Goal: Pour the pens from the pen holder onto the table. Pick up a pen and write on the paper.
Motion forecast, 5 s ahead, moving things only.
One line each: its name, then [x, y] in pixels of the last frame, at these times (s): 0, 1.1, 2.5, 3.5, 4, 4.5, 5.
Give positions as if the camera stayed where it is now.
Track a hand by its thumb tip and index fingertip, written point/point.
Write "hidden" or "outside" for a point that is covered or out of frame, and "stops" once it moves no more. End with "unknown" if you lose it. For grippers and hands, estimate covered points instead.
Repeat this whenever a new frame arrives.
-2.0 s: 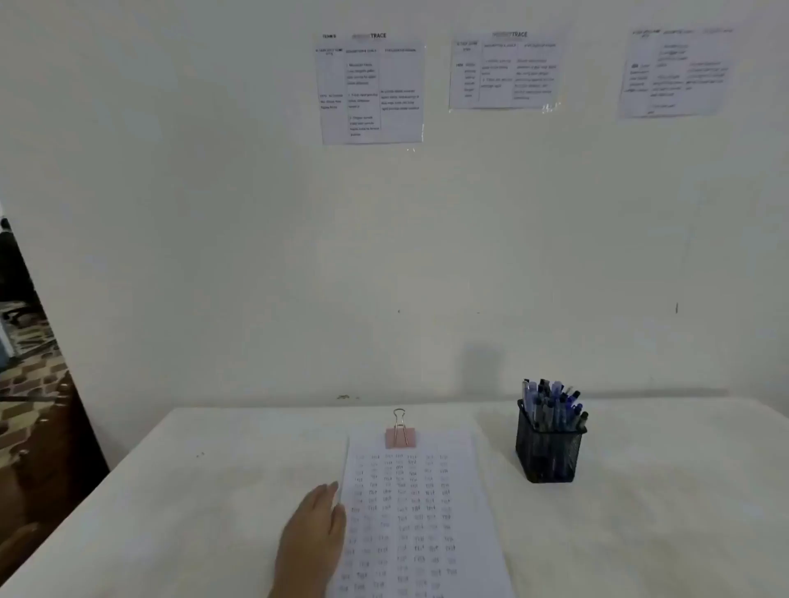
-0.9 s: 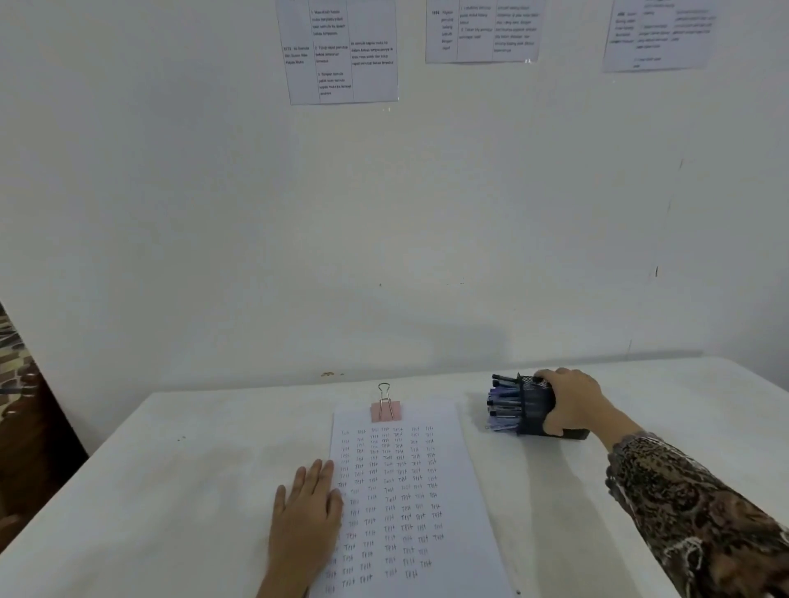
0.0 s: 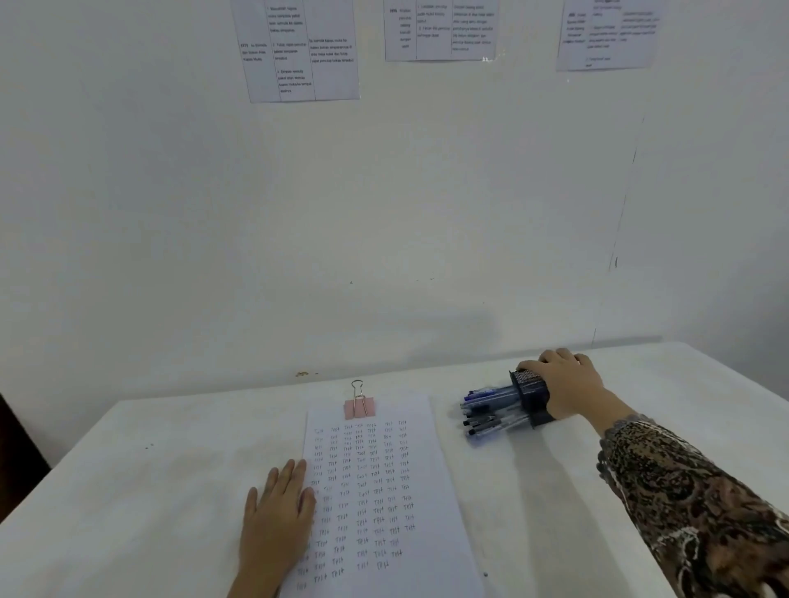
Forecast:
black mesh pen holder: [545, 392] [605, 392] [574, 368] [578, 376] stops
clear pen with black grip: hidden [524, 465] [524, 465] [524, 465] [516, 466] [492, 418] [463, 468]
right hand: [552, 396]/[519, 360] [609, 404]/[622, 363] [553, 388]/[605, 371] [560, 391]/[610, 374] [495, 472]/[486, 468] [514, 373]/[494, 393] [482, 410]/[468, 414]

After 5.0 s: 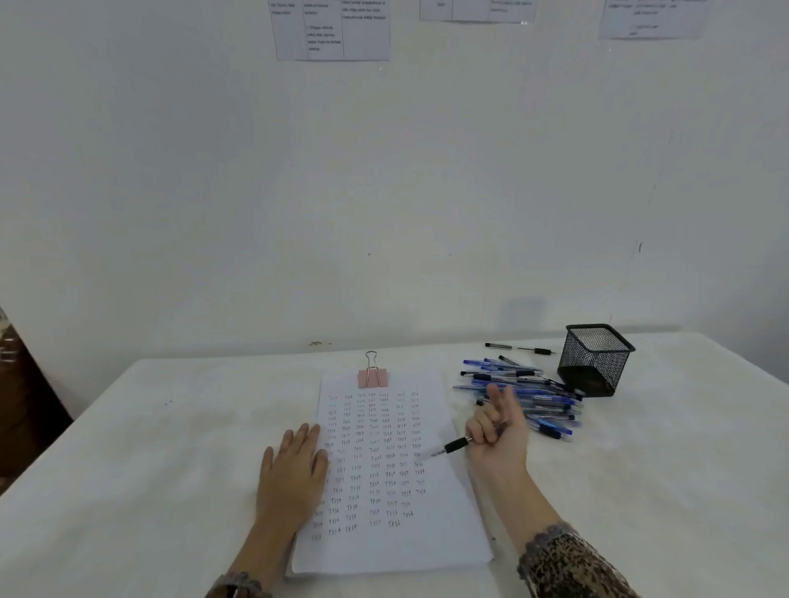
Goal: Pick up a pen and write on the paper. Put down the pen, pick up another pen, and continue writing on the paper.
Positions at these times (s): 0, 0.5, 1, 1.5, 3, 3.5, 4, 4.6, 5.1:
clear pen with black grip: [475, 439] [477, 450] [470, 440] [463, 459] [456, 450] [483, 456] [462, 455] [479, 471] [613, 456]
right hand: [499, 383]/[484, 387] [433, 441]/[436, 443] [427, 457]/[440, 449] [426, 484]/[450, 483] [426, 476]/[447, 478] [435, 466]/[467, 474] [470, 435]/[458, 436] [501, 445]/[485, 442] [609, 446]/[603, 450]

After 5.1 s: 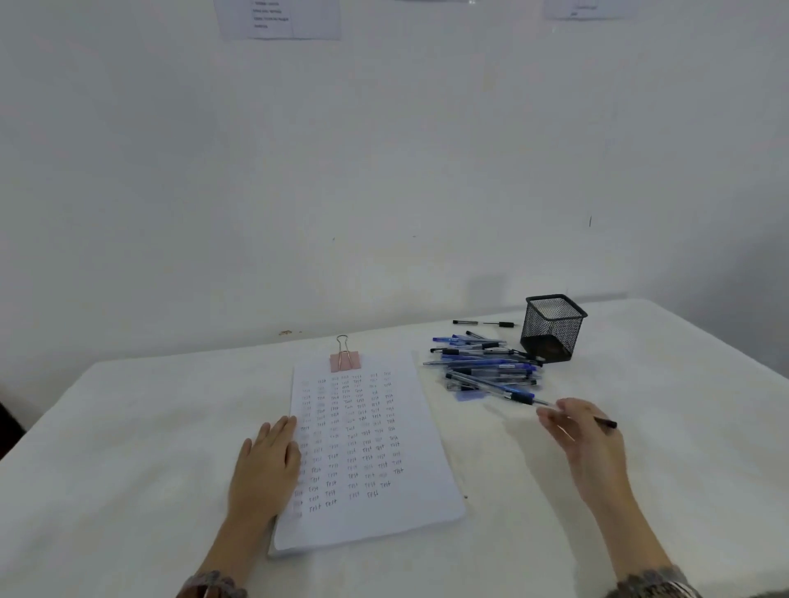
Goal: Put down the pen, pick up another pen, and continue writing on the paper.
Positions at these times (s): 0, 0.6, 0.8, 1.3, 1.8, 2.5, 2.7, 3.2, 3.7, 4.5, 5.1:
clear pen with black grip: [570, 412] [568, 448] [566, 450] hidden hidden [574, 457] stops
clear pen with black grip: hidden hidden hidden hidden [487, 381] [473, 407] [469, 420] [460, 425] [452, 435] [447, 435] [436, 431]
right hand: [566, 403]/[560, 407] [565, 451]/[565, 445] [560, 442]/[562, 440] [530, 403]/[532, 391] [476, 381]/[466, 365] [516, 381]/[497, 406] [516, 389]/[498, 416] [495, 380]/[462, 374] [504, 399]/[468, 424] [457, 387]/[442, 389] [399, 446]/[415, 443]

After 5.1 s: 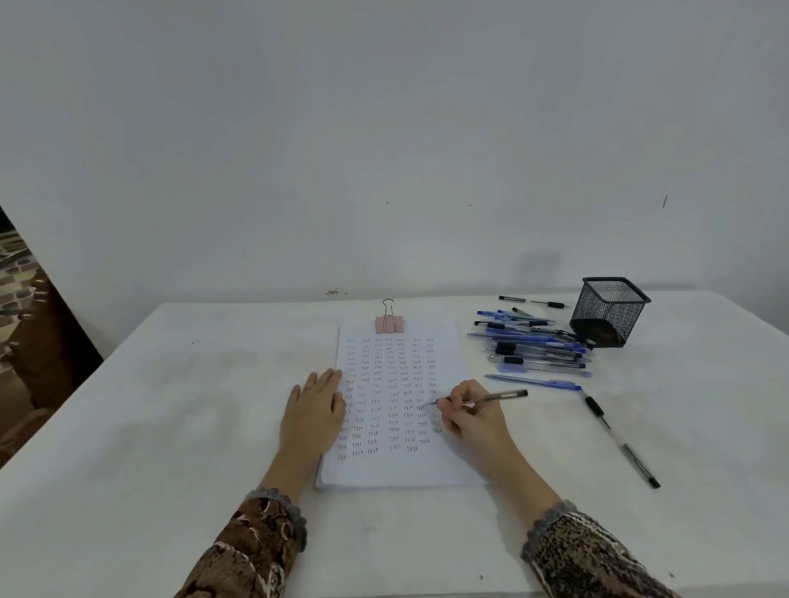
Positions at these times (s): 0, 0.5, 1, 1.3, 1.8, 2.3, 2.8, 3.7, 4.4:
clear pen with black grip: [478, 398] [471, 403] [476, 400] [479, 401] [477, 400] [502, 400] [537, 405] hidden [623, 441]
blue ballpoint pen: [535, 381] [535, 381] [535, 381] [535, 381] [535, 381] [535, 381] [535, 381] [535, 379] [557, 342]
right hand: [440, 408]/[458, 407] [440, 424]/[463, 419] [444, 422]/[469, 420] [446, 420]/[471, 420] [448, 418]/[470, 420] [519, 377]/[491, 387] [545, 378]/[527, 375] [561, 380]/[550, 366] [594, 311]/[575, 326]

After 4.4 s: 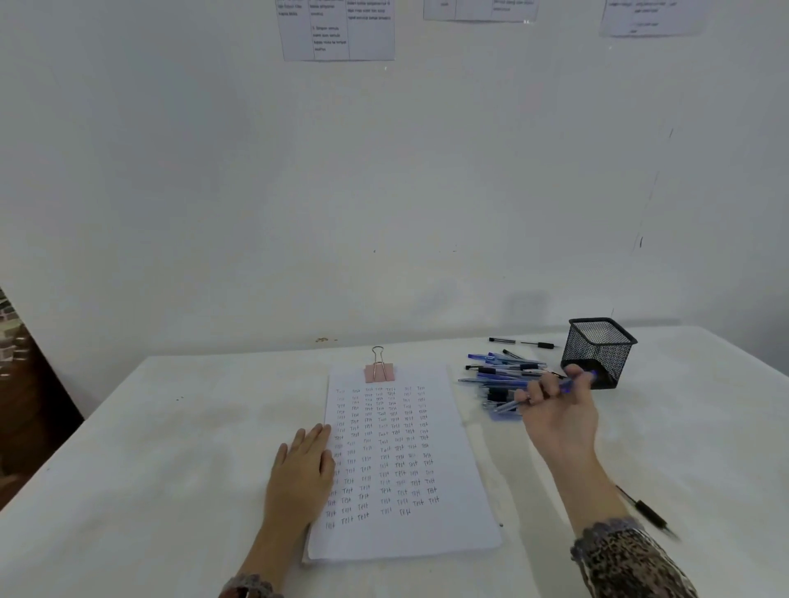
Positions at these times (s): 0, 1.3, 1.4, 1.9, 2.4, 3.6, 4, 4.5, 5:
blue ballpoint pen: [546, 393] [461, 367] [461, 367] [458, 365] [458, 367] [488, 371] [492, 402] [549, 419] [547, 472]
right hand: [581, 359]/[563, 374] [429, 371]/[437, 367] [435, 376]/[446, 369] [431, 364]/[446, 371] [434, 365]/[446, 372] [466, 347]/[457, 371] [498, 375]/[485, 367] [544, 423]/[541, 421] [560, 418]/[548, 408]

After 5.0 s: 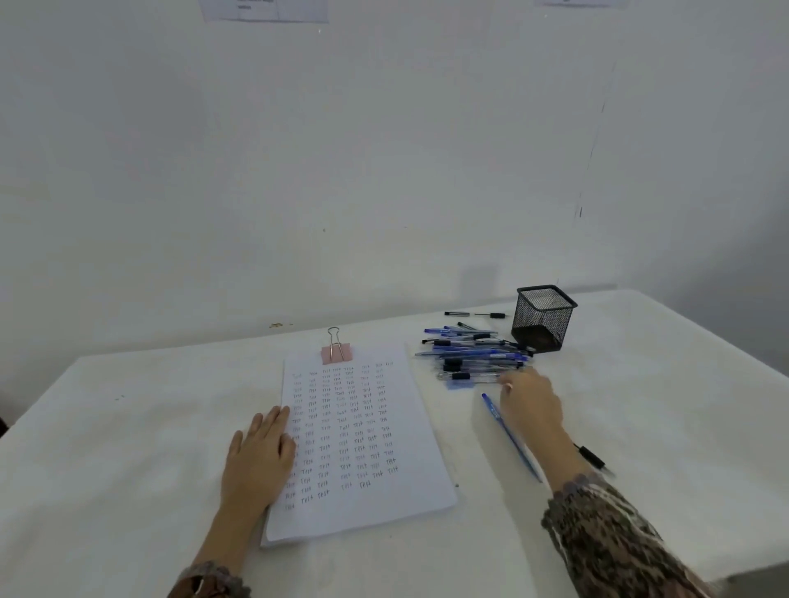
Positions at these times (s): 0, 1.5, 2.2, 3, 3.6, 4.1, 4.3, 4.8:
clear pen with light blue cap: hidden [370, 396] [357, 411] [426, 332] [412, 337] stops
left hand: [284, 430]/[281, 398] [328, 429]/[333, 426] [320, 432]/[329, 423] [288, 425]/[280, 392] stops
right hand: [510, 382]/[499, 374] [390, 373]/[393, 372] [363, 404]/[365, 403] [399, 347]/[407, 343] [392, 356]/[402, 350] stops

